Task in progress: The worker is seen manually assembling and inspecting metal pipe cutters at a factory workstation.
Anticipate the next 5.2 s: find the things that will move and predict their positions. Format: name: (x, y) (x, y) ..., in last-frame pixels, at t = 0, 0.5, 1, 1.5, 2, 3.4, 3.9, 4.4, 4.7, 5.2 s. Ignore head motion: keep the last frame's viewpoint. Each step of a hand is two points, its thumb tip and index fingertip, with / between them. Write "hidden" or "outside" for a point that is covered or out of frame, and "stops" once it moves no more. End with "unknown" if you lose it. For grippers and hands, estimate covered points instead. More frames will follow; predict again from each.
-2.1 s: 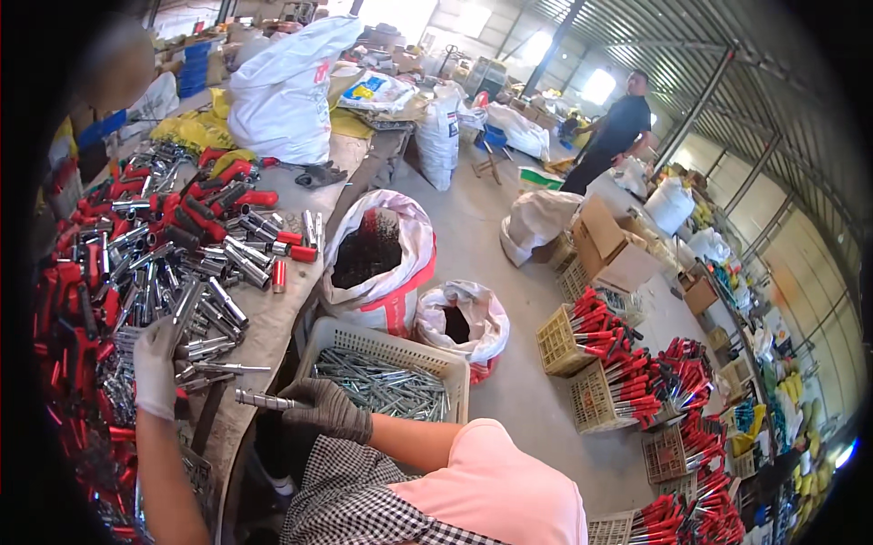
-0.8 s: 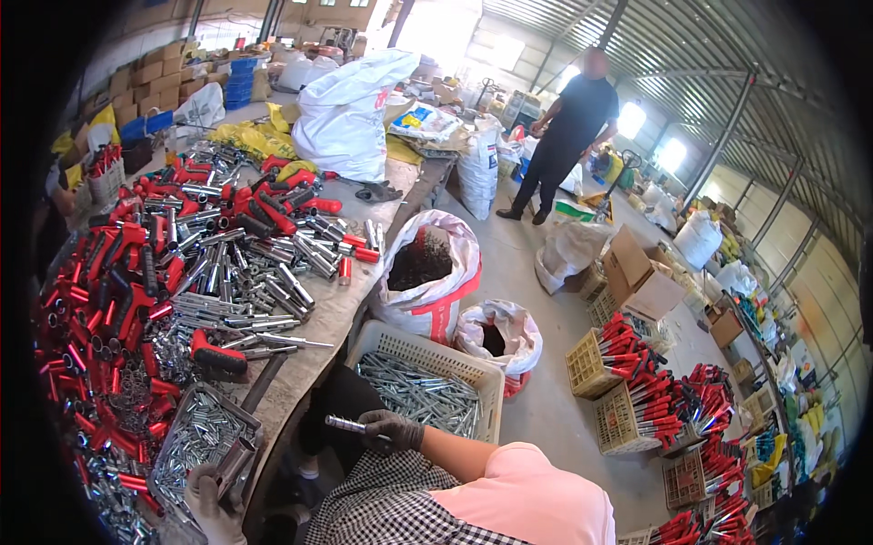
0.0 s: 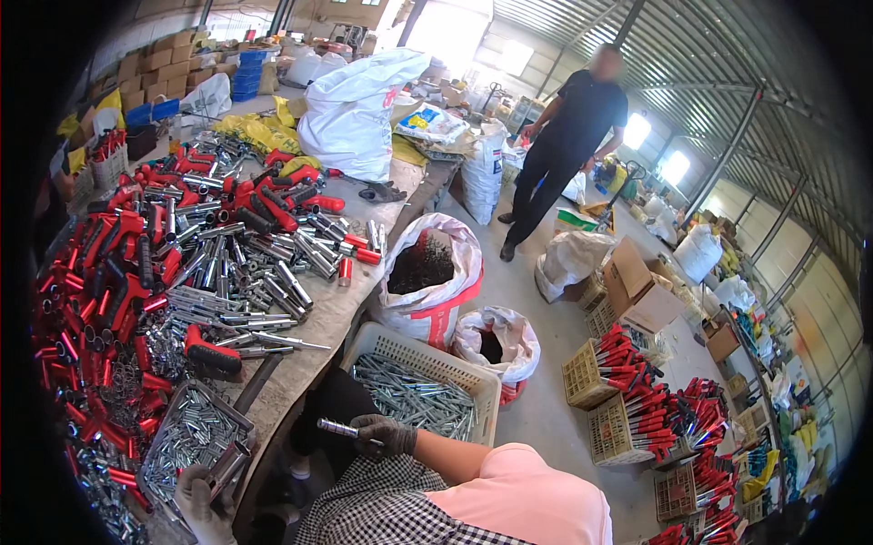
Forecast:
slim steel inner barrel: (341, 429) (331, 437) (256, 463) (263, 492) (307, 498) hidden hidden hidden hidden hidden
wide steel outer tube: (226, 470) (227, 480) (205, 531) (233, 537) (278, 523) (264, 503) (240, 498) (248, 505) (246, 488) (258, 502)
left hand: (191, 479)/(198, 470) (201, 487)/(200, 481) outside/(186, 540) outside (234, 521)/(268, 528) (164, 473)/(162, 466) (217, 510)/(208, 506) (216, 509)/(222, 507) (242, 507)/(237, 508) (269, 524)/(254, 532)
right hand: (358, 433)/(356, 437) (348, 441)/(347, 444) (283, 469)/(263, 450) (283, 496)/(255, 481) (316, 528)/(274, 486) (286, 509)/(264, 494) (269, 502)/(245, 483) (270, 517)/(235, 497) (272, 509)/(241, 476) (282, 510)/(245, 490)

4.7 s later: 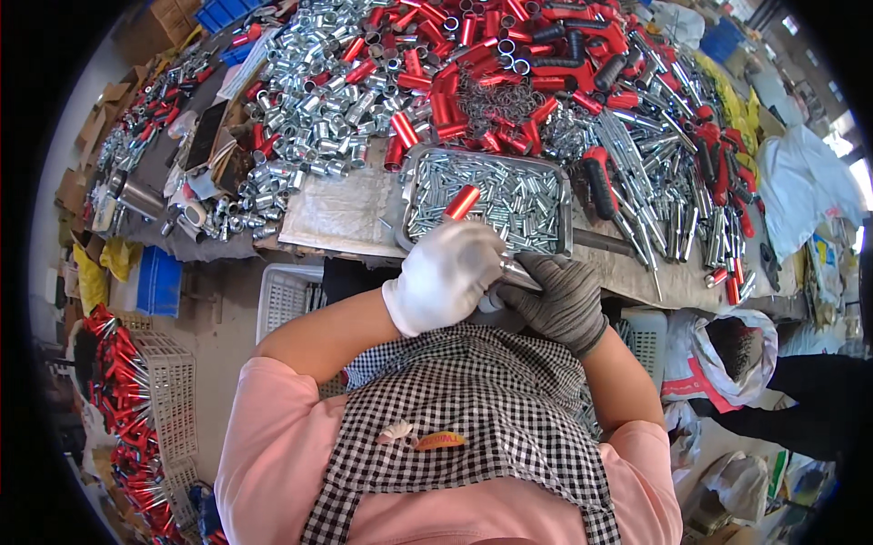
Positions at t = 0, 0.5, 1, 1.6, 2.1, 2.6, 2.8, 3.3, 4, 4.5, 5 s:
wide steel outer tube: (516, 272) (499, 287) (504, 259) (492, 243) (522, 266) (539, 248) (529, 237) (519, 184) (470, 249) (435, 296) (413, 340)
red metal sleeve: hidden hidden hidden hidden hidden hidden hidden (351, 51) (402, 215) (406, 246) (412, 287)
left hand: (497, 274)/(493, 269) (482, 305)/(461, 289) (485, 275)/(481, 259) (490, 258)/(495, 256) (503, 270)/(507, 253) (530, 249)/(532, 236) (522, 241)/(521, 222) (355, 76)/(349, 60) (393, 232)/(402, 198) (375, 215)/(420, 192) (407, 243)/(440, 244)
right hand: (499, 303)/(517, 261) (496, 312)/(505, 269) (514, 284)/(517, 242) (506, 291)/(506, 226) (535, 285)/(515, 265) (554, 271)/(542, 251) (545, 261)/(527, 236) (534, 231)/(528, 207) (508, 288)/(476, 262) (451, 318)/(431, 295) (515, 243)/(507, 225)

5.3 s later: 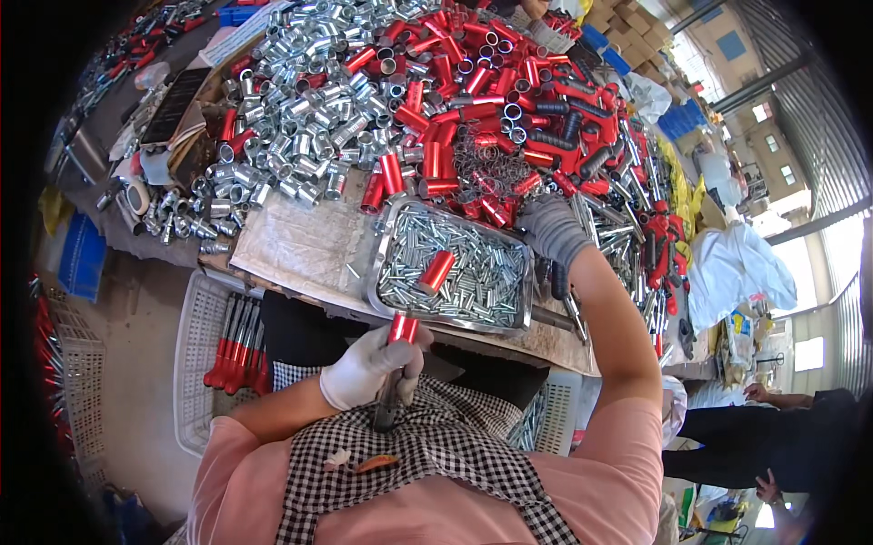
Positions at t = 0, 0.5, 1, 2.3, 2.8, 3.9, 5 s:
red metal sleeve: (402, 331) (425, 343) (435, 336) (438, 340) (433, 355) (427, 331) (423, 333)
red and black pistol-grip handle: (559, 278) (559, 278) (559, 278) (559, 278) (559, 278) (562, 353) (483, 369)
left hand: (407, 341)/(425, 340) (439, 372)/(432, 371) (446, 370)/(439, 367) (459, 374)/(442, 354) (433, 376)/(425, 356) (408, 336)/(402, 325) (382, 313)/(384, 308)
right hand: (526, 234)/(518, 224) (524, 242)/(520, 232) (526, 238)/(525, 232) (791, 267)/(788, 294) (494, 376)/(491, 355) (568, 361)/(550, 315) (502, 376)/(466, 363)

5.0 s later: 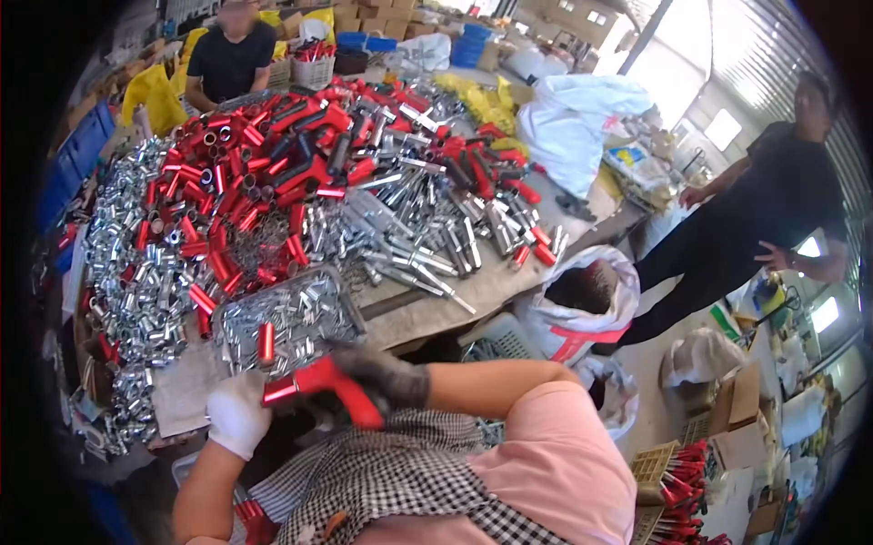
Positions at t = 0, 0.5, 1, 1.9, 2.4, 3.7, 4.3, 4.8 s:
red metal sleeve: (281, 391) (301, 411) (299, 402) (320, 442) (302, 380) hidden hidden hidden
red and black pistol-grip handle: (341, 387) (354, 400) (360, 405) (352, 427) (349, 365) (267, 469) (266, 487) hidden
small steel nozzle piece: hidden hidden hidden hidden hidden hidden (356, 269) (249, 420)
left hand: (262, 396)/(261, 391) (303, 439)/(288, 427) (280, 409)/(272, 407) (319, 466)/(305, 467) (281, 394)/(268, 384) (260, 436)/(269, 427) (280, 420)/(291, 405) (254, 444)/(268, 412)
right hand: (334, 384)/(313, 392) (355, 427)/(333, 422) (344, 420)/(331, 414) (357, 428)/(335, 417) (353, 396)/(324, 364) (358, 325)/(363, 302) (358, 279)/(348, 275) (260, 431)/(234, 423)

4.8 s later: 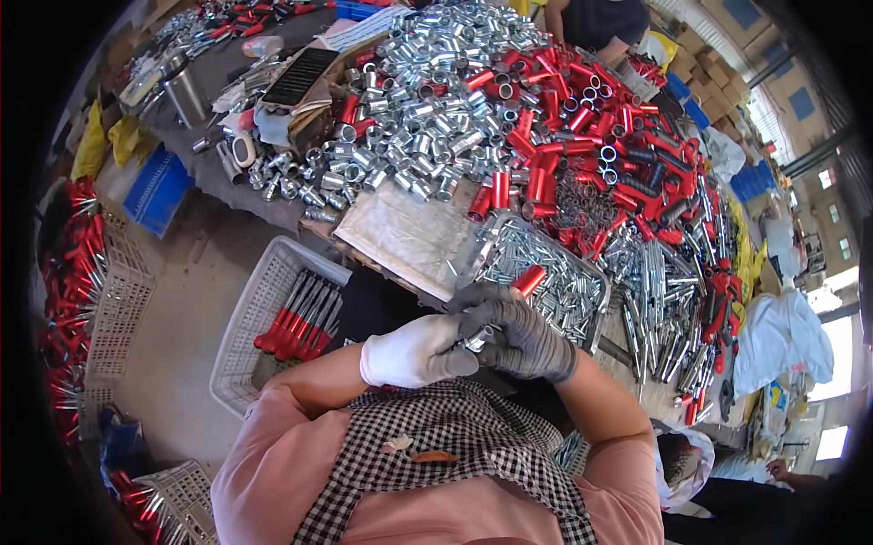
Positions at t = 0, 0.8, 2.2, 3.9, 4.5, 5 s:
wide steel outer tube: hidden (460, 341) (465, 360) hidden hidden hidden
red and black pistol-grip handle: hidden hidden hidden (514, 399) (497, 403) (507, 401)
short steel end cap: hidden (477, 205) (524, 369) hidden hidden hidden
left hand: (479, 370)/(490, 344) (469, 363)/(467, 338) (478, 385)/(493, 360) (505, 354)/(510, 355) (518, 342)/(526, 352) (523, 355)/(531, 361)
right hand: (472, 353)/(461, 327) (471, 211)/(466, 190) (516, 379)/(516, 336) (514, 392)/(502, 387) (512, 364)/(503, 362) (331, 324)/(333, 314)

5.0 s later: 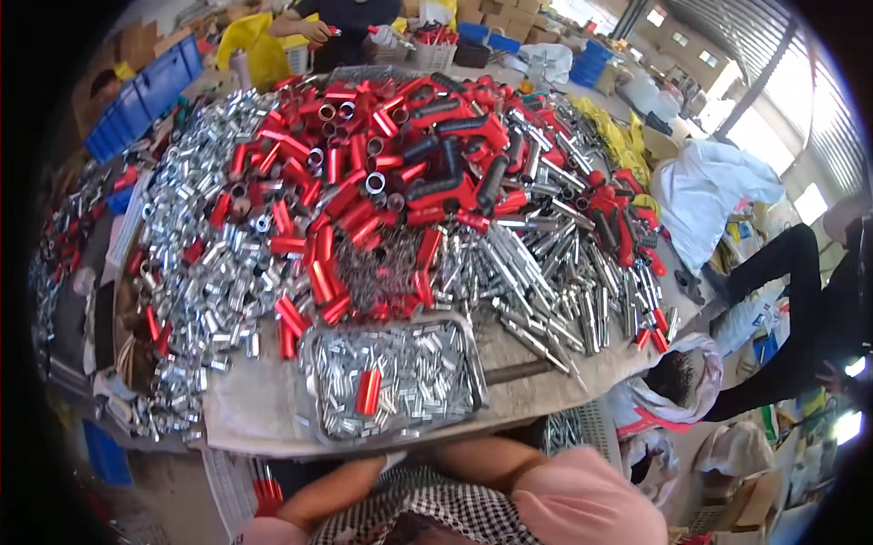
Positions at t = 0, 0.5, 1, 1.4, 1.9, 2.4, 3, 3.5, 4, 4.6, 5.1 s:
wide steel outer tube: hidden hidden (393, 422) (271, 466) (322, 458) hidden hidden hidden hidden hidden hidden
red metal sleeve: hidden hidden (437, 430) (315, 465) (329, 484) hidden hidden hidden hidden hidden hidden
red and black pistol-grip handle: (479, 444) (481, 442) (483, 439) (380, 476) (334, 507) hidden hidden hidden hidden hidden hidden
steel piston rod: hidden hidden hidden hidden hidden hidden (585, 342) (497, 340) (416, 420) (384, 410) (416, 382)
left hand: (440, 419)/(457, 414) (450, 427)/(470, 421) (322, 422)/(336, 423) (209, 489)/(227, 479) (324, 511)/(326, 507) (311, 490)/(317, 483) (283, 454)/(285, 448) (490, 388)/(479, 352) (395, 407)/(387, 365) (373, 405)/(363, 356) (256, 256)/(252, 256)
right hand: (294, 470)/(293, 460) (346, 462)/(341, 446) (448, 467)/(430, 456) (323, 488)/(319, 502) (384, 463)/(379, 469) (394, 461)/(387, 453) (568, 357)/(580, 344) (496, 368)/(505, 355) (435, 449)/(417, 422) (403, 442)/(387, 417) (418, 413)/(406, 386)

